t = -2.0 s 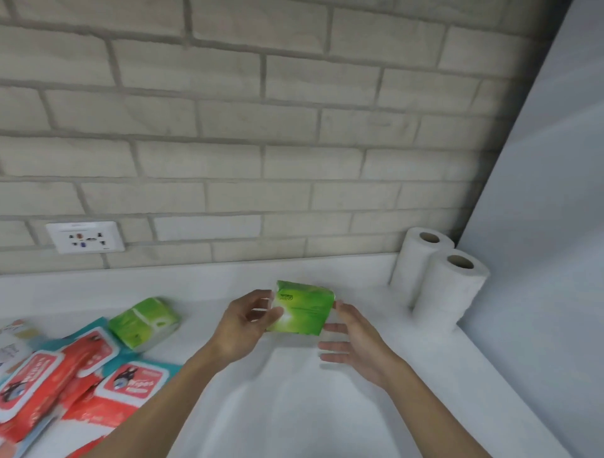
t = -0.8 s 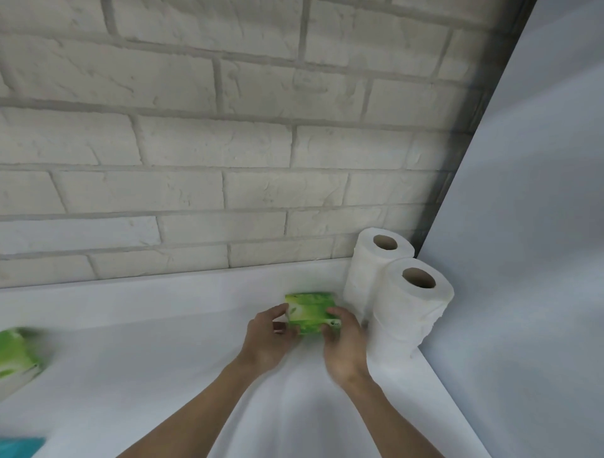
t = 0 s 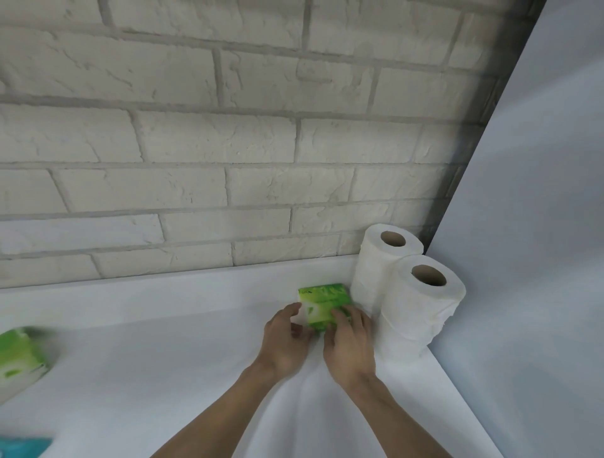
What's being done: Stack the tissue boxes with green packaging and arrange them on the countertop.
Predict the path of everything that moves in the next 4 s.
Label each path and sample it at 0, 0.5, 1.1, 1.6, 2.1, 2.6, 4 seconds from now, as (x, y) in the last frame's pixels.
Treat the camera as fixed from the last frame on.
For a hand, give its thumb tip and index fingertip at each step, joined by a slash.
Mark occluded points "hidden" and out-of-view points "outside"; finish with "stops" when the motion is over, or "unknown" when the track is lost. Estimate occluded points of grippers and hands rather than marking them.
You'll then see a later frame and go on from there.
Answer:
green tissue pack: (20, 363) (20, 363) (20, 363) (28, 364) (27, 362) (34, 353) (210, 344)
left hand: (310, 328)/(304, 304) (230, 338)/(223, 307) outside outside outside outside (161, 338)/(159, 329)
right hand: (333, 336)/(334, 322) (260, 335)/(256, 319) (33, 392)/(32, 378) (10, 382)/(39, 376) (8, 371)/(13, 372) (20, 357)/(46, 348) (218, 374)/(237, 361)

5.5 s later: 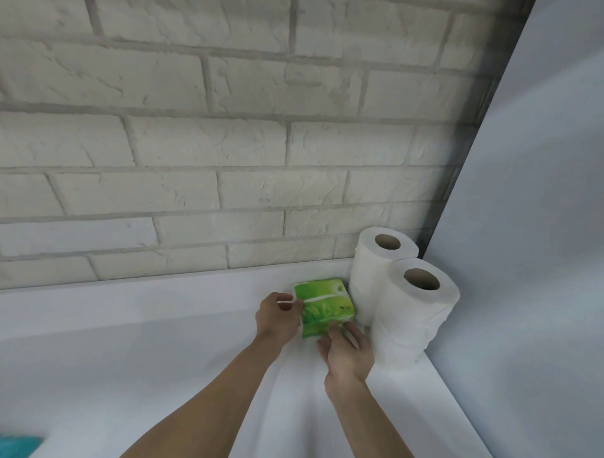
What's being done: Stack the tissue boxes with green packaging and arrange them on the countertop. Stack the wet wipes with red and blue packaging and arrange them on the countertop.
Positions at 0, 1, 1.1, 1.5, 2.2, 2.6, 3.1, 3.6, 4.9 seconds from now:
red and teal wet wipes pack: (17, 447) (17, 447) (17, 447) (17, 447) (17, 447) outside outside outside (156, 409)
left hand: (300, 299)/(293, 299) (249, 321)/(255, 317) (230, 328)/(238, 323) (106, 387)/(122, 374) outside outside outside outside (94, 420)/(95, 389)
right hand: (330, 323)/(342, 321) (306, 338)/(314, 332) (291, 342)/(298, 335) (177, 397)/(181, 376) outside outside outside outside (132, 443)/(161, 415)

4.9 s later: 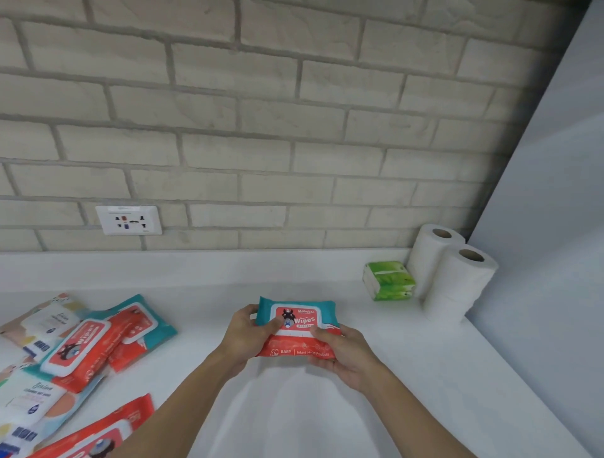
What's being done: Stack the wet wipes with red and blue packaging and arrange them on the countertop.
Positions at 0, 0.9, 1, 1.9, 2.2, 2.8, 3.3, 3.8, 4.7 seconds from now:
red and teal wet wipes pack: (297, 328) (344, 287) (344, 286) (344, 286) (348, 287) (350, 286) (341, 293) stops
red and teal wet wipes pack: (99, 436) (99, 436) (99, 436) (99, 436) (99, 436) (99, 436) (99, 436) (99, 436) outside
left hand: (284, 317)/(268, 307) (335, 289)/(318, 277) (334, 289)/(318, 277) (335, 290)/(325, 277) (334, 295)/(327, 276) (336, 296)/(327, 278) (296, 313)/(297, 296) (157, 382)/(166, 364) outside/(87, 414)
right hand: (308, 332)/(312, 325) (350, 289)/(364, 279) (350, 288)/(364, 276) (345, 319)/(348, 297) (340, 305)/(337, 284) (340, 309)/(339, 284) (317, 322)/(311, 311) (193, 391)/(188, 378) (102, 455)/(158, 397)

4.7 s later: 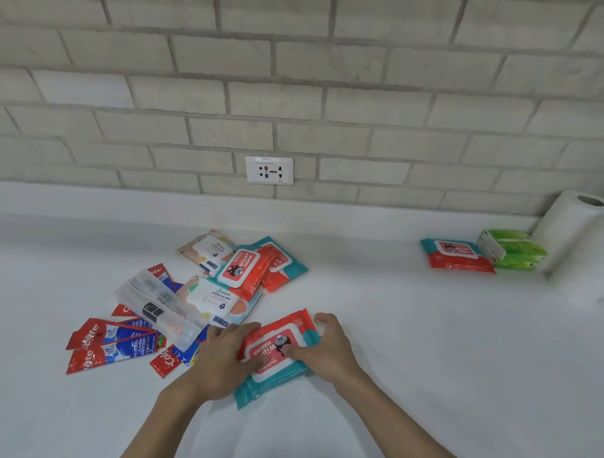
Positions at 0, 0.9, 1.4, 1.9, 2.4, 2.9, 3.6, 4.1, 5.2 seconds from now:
red and teal wet wipes pack: (275, 353) (323, 365) (344, 324) (408, 294) (451, 259) (454, 244) (456, 247) stops
left hand: (271, 352)/(262, 315) (313, 354)/(309, 315) (341, 318)/(333, 299) (398, 279)/(385, 277) (440, 260)/(424, 248) (442, 246)/(426, 237) (444, 248)/(427, 243) (445, 245)/(428, 240) (322, 250)/(325, 244)
right hand: (282, 344)/(310, 314) (316, 337)/(335, 286) (379, 323)/(373, 318) (434, 296)/(435, 287) (473, 258)/(491, 244) (468, 248)/(470, 236) (472, 249)/(471, 241) (459, 266)/(458, 251) (348, 264)/(342, 259)

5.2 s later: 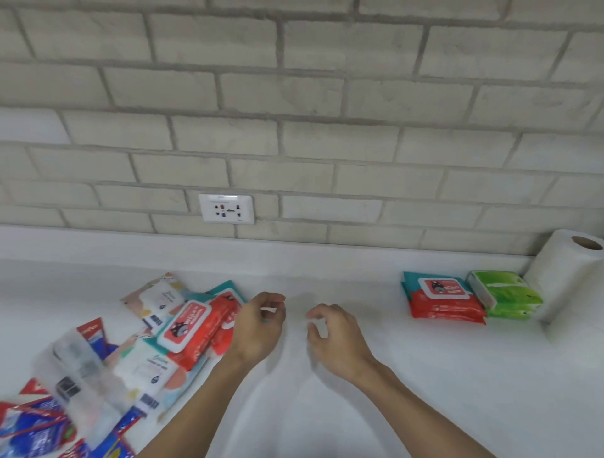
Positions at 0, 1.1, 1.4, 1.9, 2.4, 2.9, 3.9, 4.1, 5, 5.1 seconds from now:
red and teal wet wipes pack: (191, 328) (204, 328) (209, 323) (219, 316) (258, 309) (343, 319) (438, 280) (437, 282) stops
left hand: (276, 306)/(280, 299) (191, 331)/(172, 303) (194, 332)/(172, 301) (195, 330)/(176, 297) (229, 306)/(230, 301) (331, 306)/(321, 297) (433, 289)/(417, 276) (431, 286)/(414, 275) (426, 279)/(405, 273) (422, 278)/(402, 271)
right hand: (306, 324)/(300, 316) (189, 318)/(211, 297) (189, 312)/(220, 289) (206, 308)/(223, 297) (257, 306)/(270, 297) (353, 320)/(366, 309) (463, 279)/(475, 270) (465, 282)/(474, 268) (453, 293)/(446, 280) (453, 293)/(445, 279)

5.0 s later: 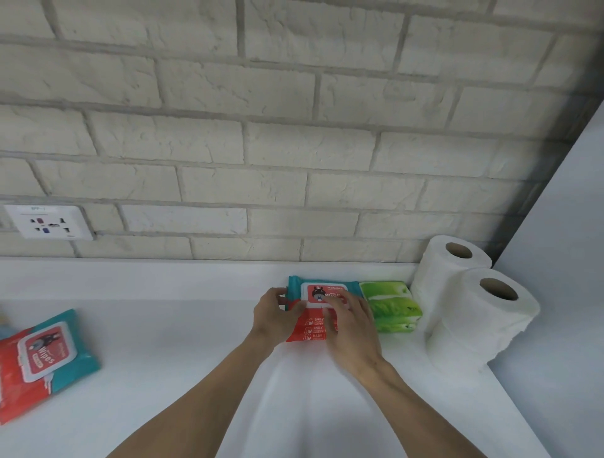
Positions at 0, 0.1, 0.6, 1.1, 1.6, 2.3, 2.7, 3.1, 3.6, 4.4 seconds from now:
red and teal wet wipes pack: (42, 359) (42, 359) (42, 359) (42, 359) (52, 360) (64, 356) (60, 360) (53, 367) (50, 369) (194, 369)
left hand: (301, 296)/(284, 288) (296, 295)/(281, 287) (219, 320)/(217, 310) (71, 341)/(79, 324) (20, 346)/(34, 334) (38, 341)/(43, 317) (47, 337)/(33, 344) (34, 346)/(27, 340) (6, 358)/(6, 331) (154, 350)/(155, 330)
right hand: (327, 310)/(323, 295) (327, 310)/(323, 295) (255, 325)/(253, 317) (105, 356)/(106, 345) (22, 372)/(43, 348) (9, 386)/(36, 347) (11, 389)/(41, 346) (11, 397)/(54, 354) (19, 391)/(84, 355) (180, 390)/(210, 364)

